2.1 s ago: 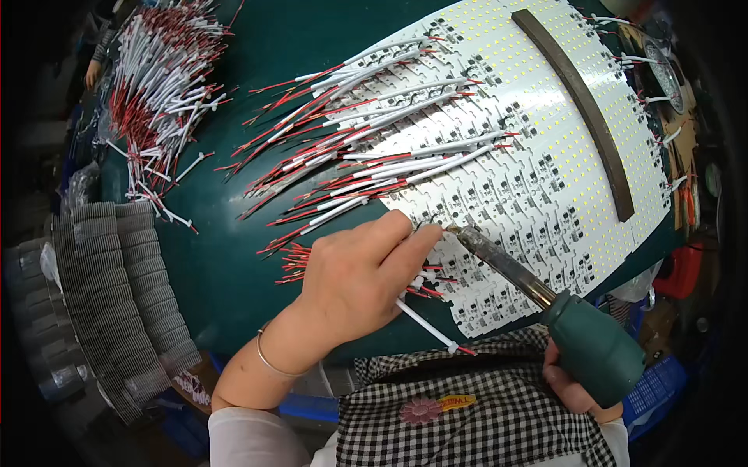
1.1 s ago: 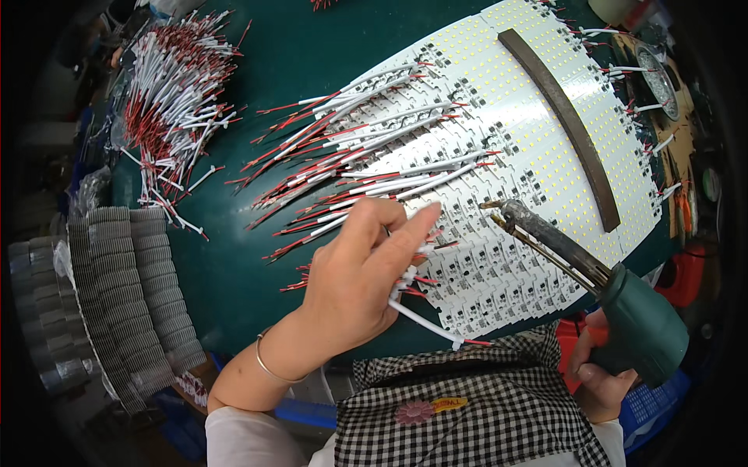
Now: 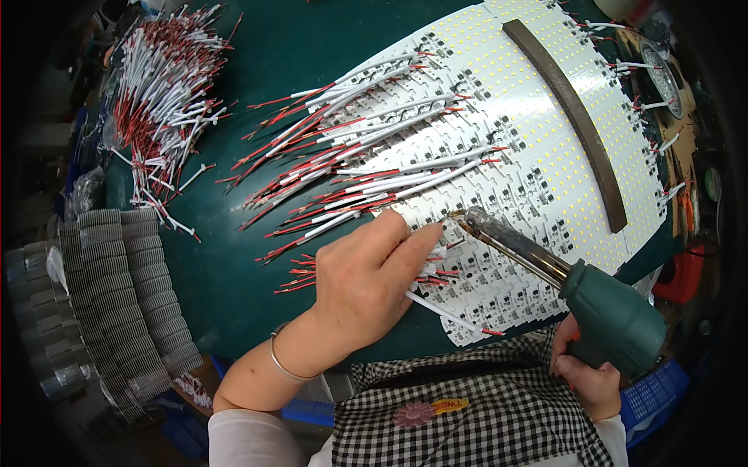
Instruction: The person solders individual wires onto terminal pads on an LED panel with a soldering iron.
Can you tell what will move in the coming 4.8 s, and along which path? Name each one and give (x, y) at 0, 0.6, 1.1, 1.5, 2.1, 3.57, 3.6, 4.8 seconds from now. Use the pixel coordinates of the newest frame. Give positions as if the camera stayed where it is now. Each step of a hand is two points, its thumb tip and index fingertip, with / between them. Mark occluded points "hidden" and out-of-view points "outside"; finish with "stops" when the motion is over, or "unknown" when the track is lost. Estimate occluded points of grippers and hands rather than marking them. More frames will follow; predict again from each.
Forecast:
green soldering gun: (575, 284) (607, 271) (594, 296) (582, 301) (563, 310) (593, 289) (593, 287) (605, 299)
right hand: (550, 363)/(566, 322) (576, 355)/(584, 293) (572, 373)/(586, 316) (565, 374)/(575, 326) (544, 370)/(550, 336) (554, 369)/(571, 312) (556, 371)/(573, 312) (578, 377)/(598, 317)

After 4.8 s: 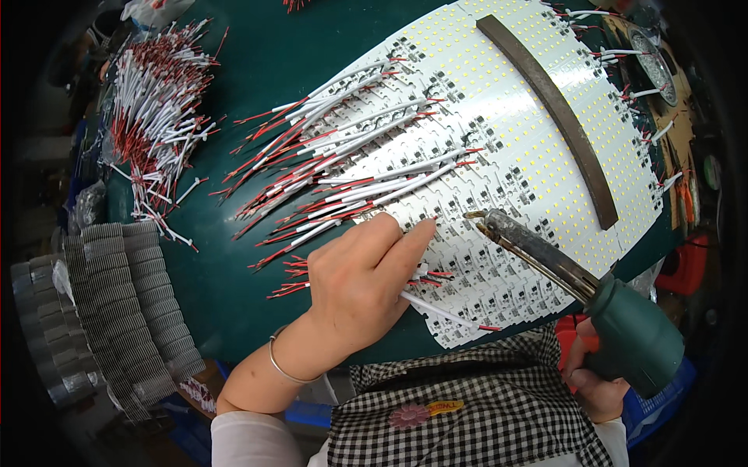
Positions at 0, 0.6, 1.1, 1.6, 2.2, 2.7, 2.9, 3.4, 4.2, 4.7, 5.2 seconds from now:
green soldering gun: (600, 298) (588, 292) (572, 287) (601, 276) (595, 303) (571, 303) (565, 309) (640, 302) (623, 286) (602, 286) (581, 281)
small bunch of white wires with red and black ends: (360, 276) (364, 278) (363, 279) (364, 278) (359, 274) (358, 272) (359, 274) (361, 275) (373, 267) stops
left hand: (402, 261)/(427, 224) (408, 252)/(428, 227) (403, 260)/(428, 226) (404, 261)/(429, 228) (401, 258)/(430, 233) (406, 259)/(432, 234) (407, 258)/(433, 234) (408, 262)/(435, 235) (415, 243)/(443, 209) (416, 249)/(445, 219) (427, 253)/(450, 220)
right hand: (573, 378)/(593, 316) (562, 374)/(577, 318) (549, 365)/(565, 327) (556, 370)/(584, 295) (572, 378)/(586, 317) (544, 377)/(564, 321) (543, 374)/(559, 320) (584, 376)/(605, 310) (592, 371)/(608, 309) (578, 370)/(598, 306) (559, 358)/(578, 302)

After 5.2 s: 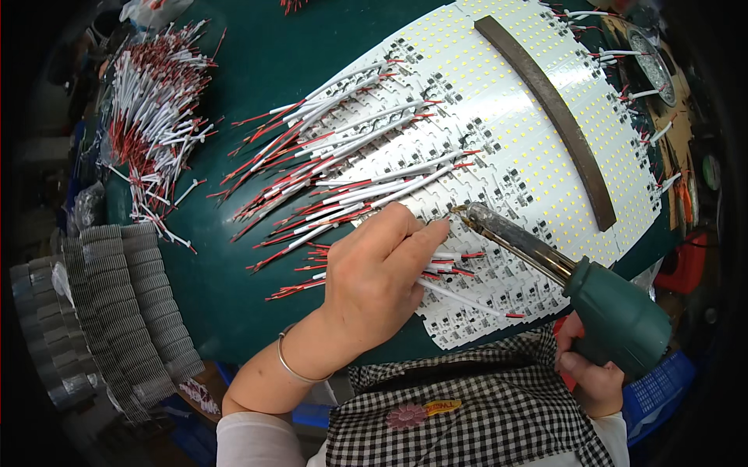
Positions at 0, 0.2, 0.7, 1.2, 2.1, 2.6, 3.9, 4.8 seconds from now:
green soldering gun: (579, 281) (573, 280) (606, 277) (596, 300) (597, 301) (666, 302) (582, 289) (609, 289)
left hand: (424, 254)/(448, 222) (422, 255)/(447, 223) (413, 259)/(443, 224) (413, 252)/(446, 231) (427, 263)/(447, 229) (408, 252)/(429, 213) (424, 258)/(455, 221) (430, 255)/(455, 223)
right hand: (557, 359)/(576, 303) (551, 352)/(557, 318) (572, 364)/(592, 299) (566, 378)/(586, 321) (551, 374)/(574, 336) (596, 389)/(626, 316) (554, 363)/(575, 304) (582, 368)/(600, 298)

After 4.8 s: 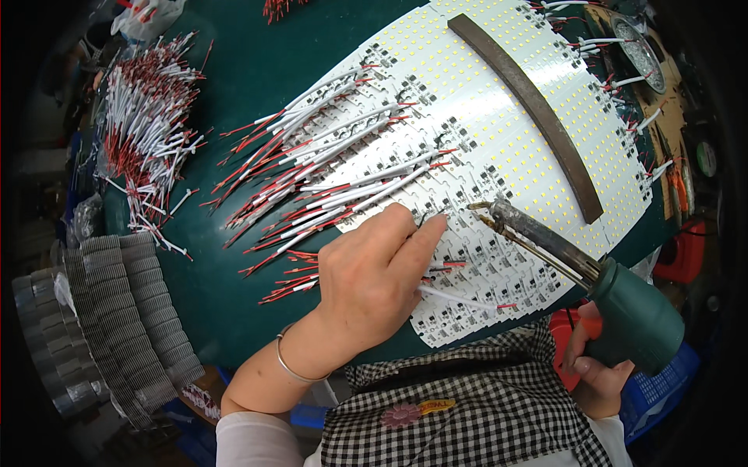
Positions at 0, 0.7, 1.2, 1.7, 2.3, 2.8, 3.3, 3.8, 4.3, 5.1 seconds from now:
green soldering gun: (601, 283) (578, 297) (608, 290) (671, 287) (624, 276) (621, 267) (608, 273) (586, 282) (574, 281) (608, 282)
small bunch of white wires with red and black ends: (362, 273) (363, 276) (364, 277) (351, 269) (376, 263) (370, 262) (378, 266) stops
left hand: (413, 255)/(436, 223) (411, 260)/(440, 229) (418, 256)/(441, 227) (390, 240)/(418, 199) (410, 252)/(445, 205) (417, 240)/(434, 220) (410, 247)/(447, 213) (412, 253)/(449, 210) (411, 255)/(447, 216) (417, 245)/(453, 214)
right hand: (575, 364)/(592, 292) (561, 366)/(573, 319) (577, 365)/(596, 306) (619, 366)/(650, 295) (590, 366)/(608, 299) (593, 354)/(607, 290) (584, 355)/(592, 295) (560, 357)/(581, 303) (553, 355)/(571, 303) (577, 363)/(595, 299)

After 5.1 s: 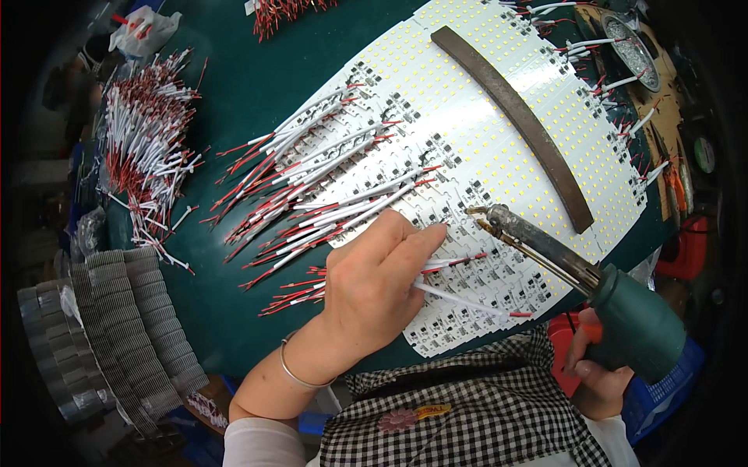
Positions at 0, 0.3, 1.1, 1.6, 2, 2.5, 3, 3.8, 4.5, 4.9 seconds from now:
green soldering gun: (602, 288) (595, 301) (573, 310) (663, 294) (627, 275) (607, 287) (592, 289) (610, 278) (597, 299) (580, 300)
small bunch of white wires with red and black ends: (372, 280) (370, 280) (372, 283) (368, 281) (357, 268) (374, 281) (378, 281) (380, 285) (375, 280) (375, 280)
left hand: (409, 258)/(441, 228) (407, 264)/(443, 234) (422, 261)/(444, 238) (423, 261)/(444, 243) (400, 232)/(428, 206) (411, 256)/(446, 218) (417, 265)/(453, 222) (413, 265)/(456, 222) (419, 256)/(457, 229) (419, 253)/(455, 230)
right hand: (571, 370)/(590, 305) (571, 374)/(590, 314) (576, 357)/(584, 308) (611, 370)/(642, 302) (594, 364)/(604, 301) (578, 373)/(600, 307) (560, 375)/(580, 317) (573, 367)/(586, 307) (577, 374)/(596, 313) (563, 373)/(578, 322)

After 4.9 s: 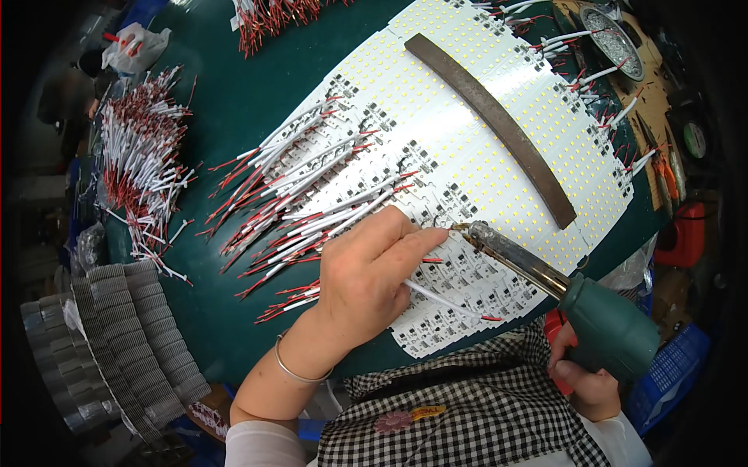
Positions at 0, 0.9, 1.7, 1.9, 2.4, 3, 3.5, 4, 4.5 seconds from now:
green soldering gun: (572, 295) (677, 256) (614, 259) (608, 259) (594, 263) (572, 267) (608, 256) (570, 270) (601, 263)
left hand: (404, 256)/(436, 232) (414, 261)/(435, 236) (396, 248)/(433, 209) (402, 247)/(436, 210) (413, 246)/(438, 211) (413, 244)/(437, 209) (406, 247)/(440, 210) (417, 243)/(437, 210) (412, 242)/(437, 209)
right hand: (557, 370)/(570, 318) (634, 347)/(662, 285) (585, 354)/(603, 285) (577, 358)/(600, 288) (575, 360)/(587, 294) (559, 347)/(575, 306) (587, 347)/(588, 287) (555, 350)/(573, 286) (582, 349)/(586, 288)

